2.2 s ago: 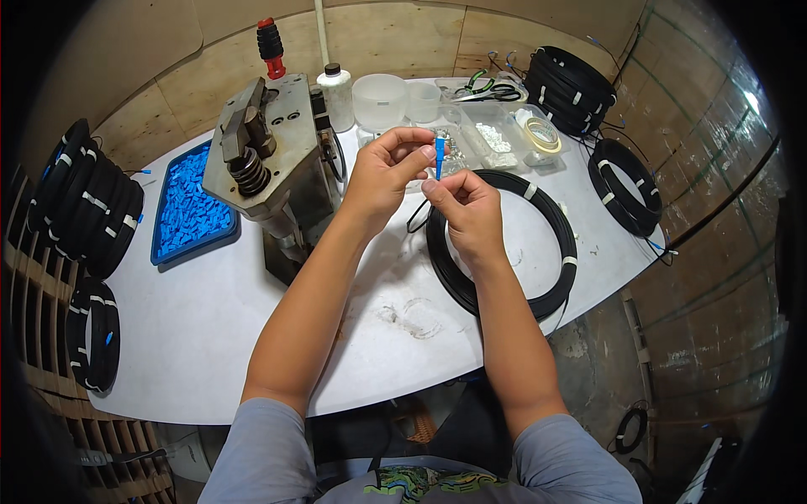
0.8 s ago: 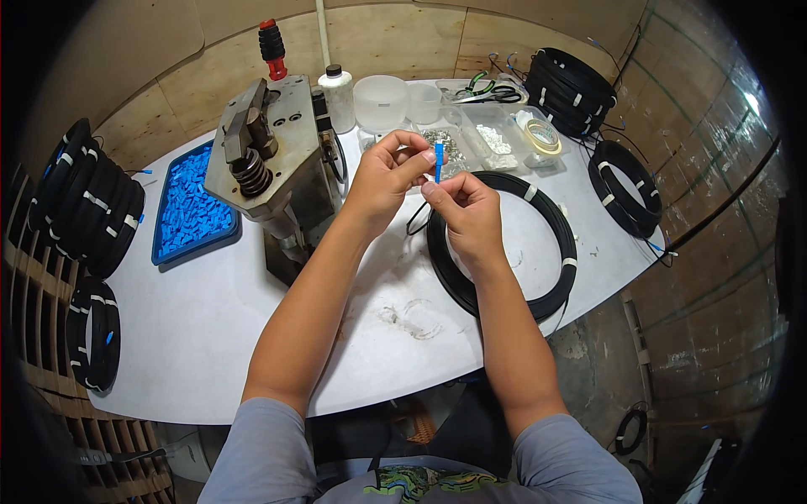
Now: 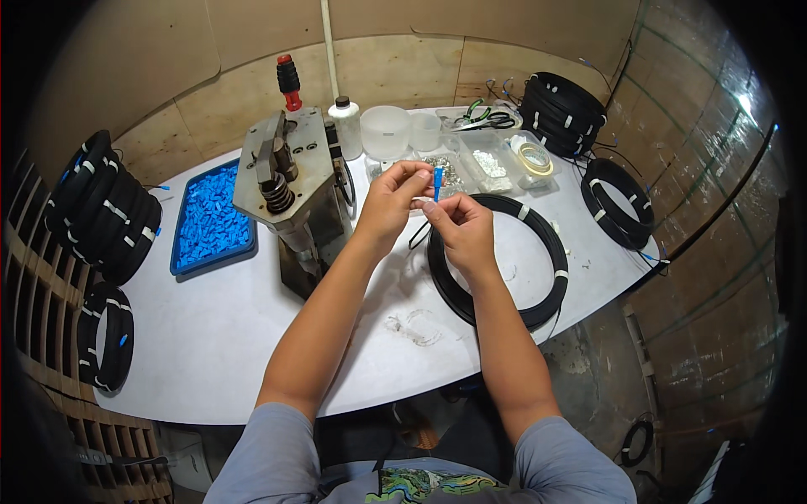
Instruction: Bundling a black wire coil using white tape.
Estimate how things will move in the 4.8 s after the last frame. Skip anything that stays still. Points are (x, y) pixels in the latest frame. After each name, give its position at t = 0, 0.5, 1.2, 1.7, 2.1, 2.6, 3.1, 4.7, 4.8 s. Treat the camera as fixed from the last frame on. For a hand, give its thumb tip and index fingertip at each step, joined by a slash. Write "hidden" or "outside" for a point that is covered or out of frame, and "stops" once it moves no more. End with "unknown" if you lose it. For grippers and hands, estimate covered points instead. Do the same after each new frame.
black wire coil with blue connectors: (497, 263) (497, 263) (497, 258) (501, 263) (516, 254) (526, 232) (516, 214) (521, 232) (522, 230)
left hand: (424, 174)/(428, 173) (408, 200)/(412, 202) (461, 315)/(461, 280) (475, 316)/(473, 293) (523, 296)/(502, 276) (572, 229)/(533, 225) (536, 154)/(499, 170) (556, 159)/(517, 177) (558, 158)/(519, 177)
right hand: (426, 204)/(430, 212) (450, 264)/(460, 264) (488, 314)/(492, 310) (499, 321)/(500, 311) (566, 297)/(570, 291) (610, 244)/(605, 230) (593, 255)/(610, 215) (621, 188)/(622, 163) (603, 193)/(590, 162)

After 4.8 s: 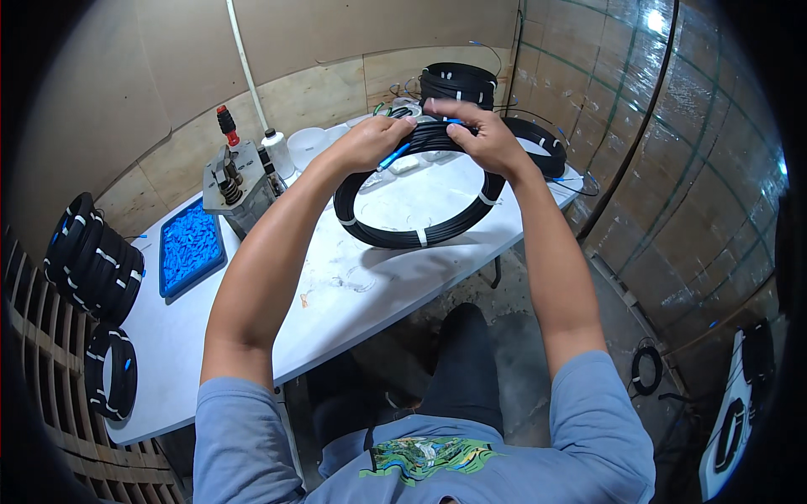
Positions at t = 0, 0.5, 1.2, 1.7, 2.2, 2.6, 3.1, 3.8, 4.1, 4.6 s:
left hand: (412, 117)/(397, 143) (437, 166)/(407, 135) (432, 150)/(408, 128) (403, 132)/(388, 132) (391, 126)/(384, 128) (392, 126)/(383, 128) (407, 143)/(394, 131) (407, 138)/(399, 131) (408, 139)/(401, 134) (400, 141)/(394, 136)
right hand: (454, 127)/(436, 110) (438, 126)/(426, 119) (449, 115)/(441, 118) (452, 113)/(443, 115) (457, 116)/(443, 114) (453, 131)/(444, 122) (441, 138)/(442, 122) (432, 137)/(431, 126) (433, 140)/(435, 130) (435, 136)/(439, 127)

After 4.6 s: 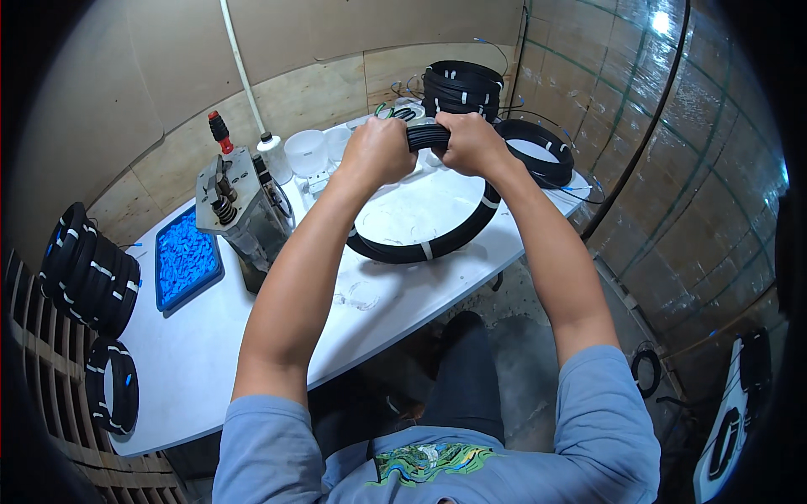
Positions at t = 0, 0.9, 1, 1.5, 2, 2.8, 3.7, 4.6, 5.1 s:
black wire coil with blue connectors: (421, 194) (399, 189) (401, 189) (408, 204) (401, 220) (404, 188) stops
roll of white tape: hidden hidden hidden (425, 123) (435, 140) (408, 96) (417, 95) (408, 94) (406, 94)
left hand: (402, 151)/(395, 145) (375, 150)/(370, 145) (376, 150)/(371, 145) (377, 206)/(368, 198) (394, 229)/(368, 227) (403, 134)/(386, 122) (405, 131)/(397, 110) (395, 124)/(383, 119) (388, 120)/(381, 121)
right hand: (440, 146)/(444, 136) (413, 142)/(413, 134) (415, 141)/(415, 133) (456, 139)/(453, 129) (446, 148)/(443, 147) (414, 117)/(410, 108) (412, 119)/(410, 109) (408, 119)/(403, 108) (408, 122)/(399, 112)

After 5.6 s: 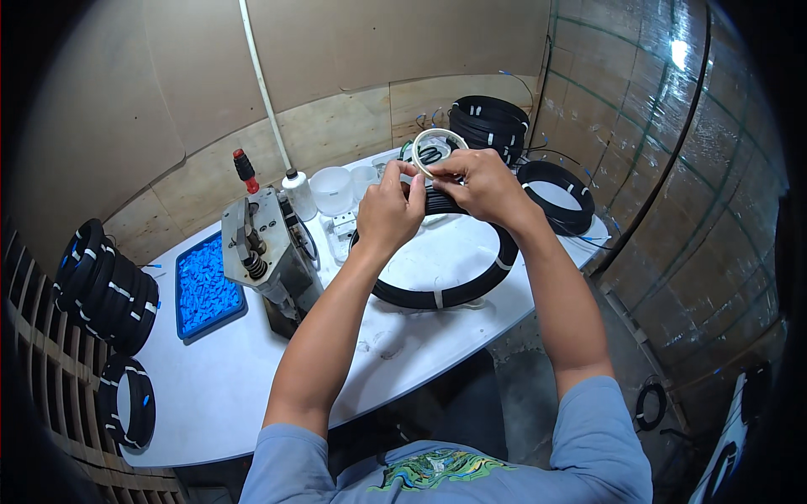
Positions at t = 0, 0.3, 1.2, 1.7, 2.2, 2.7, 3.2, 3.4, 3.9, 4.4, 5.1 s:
roll of white tape: (440, 155) (435, 154) (484, 157) (459, 174) (459, 180) (452, 209) (449, 265) (447, 266) (441, 247) (482, 173) (450, 175)
left hand: (418, 179)/(411, 178) (416, 178)/(410, 177) (457, 211)/(418, 188) (454, 213)/(418, 186) (451, 213)/(426, 181) (432, 206)/(427, 186) (432, 207)/(420, 191) (429, 207)/(421, 192) (426, 217)/(432, 182) (425, 213)/(423, 191) (441, 222)/(428, 193)
right hand: (438, 184)/(431, 172) (436, 184)/(427, 171) (472, 123)/(470, 122) (437, 156)/(445, 156) (437, 167)/(444, 165) (441, 183)/(440, 178) (437, 231)/(437, 238) (437, 228)/(434, 242) (434, 225)/(429, 233) (487, 127)/(478, 138) (448, 195)/(462, 188)

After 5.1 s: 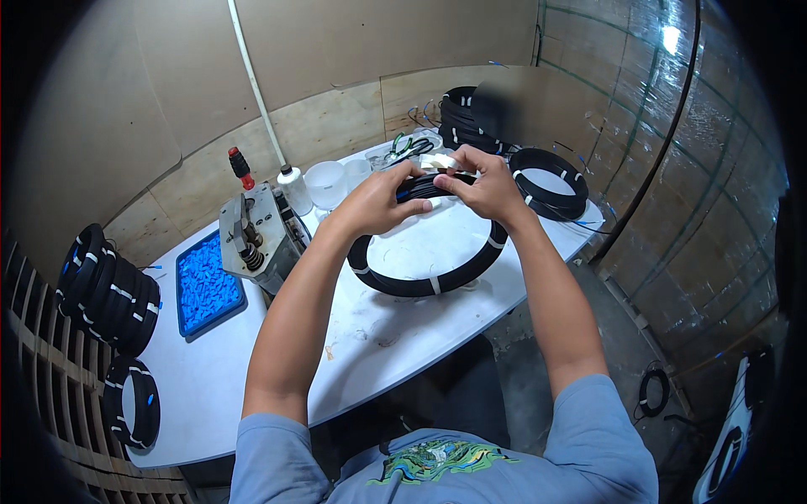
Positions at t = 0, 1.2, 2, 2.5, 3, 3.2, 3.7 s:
left hand: (431, 208)/(418, 181) (406, 196)/(399, 195) (407, 202)/(392, 173) (431, 206)/(410, 175) (418, 198)/(409, 177) (433, 209)/(413, 178) (451, 232)/(419, 178)

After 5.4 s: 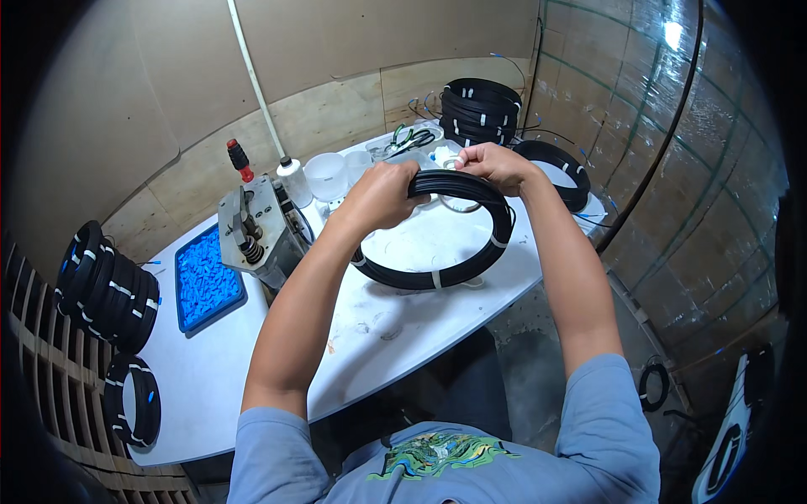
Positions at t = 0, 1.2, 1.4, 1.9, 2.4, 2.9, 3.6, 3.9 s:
roll of white tape: (460, 186) (430, 157) (428, 160) (432, 156) (436, 159) (473, 139) (448, 180) (454, 217)
left hand: (421, 199)/(406, 187) (415, 195)/(405, 185) (416, 201)/(409, 184) (374, 215)/(369, 197) (402, 195)/(400, 179) (416, 192)/(406, 181) (416, 194)/(403, 166) (423, 193)/(414, 159)
right hand: (455, 177)/(456, 173) (438, 188)/(436, 158) (442, 190)/(437, 159) (445, 189)/(442, 159) (449, 190)/(449, 162) (452, 123)/(456, 110) (429, 149)/(421, 145) (448, 189)/(448, 180)

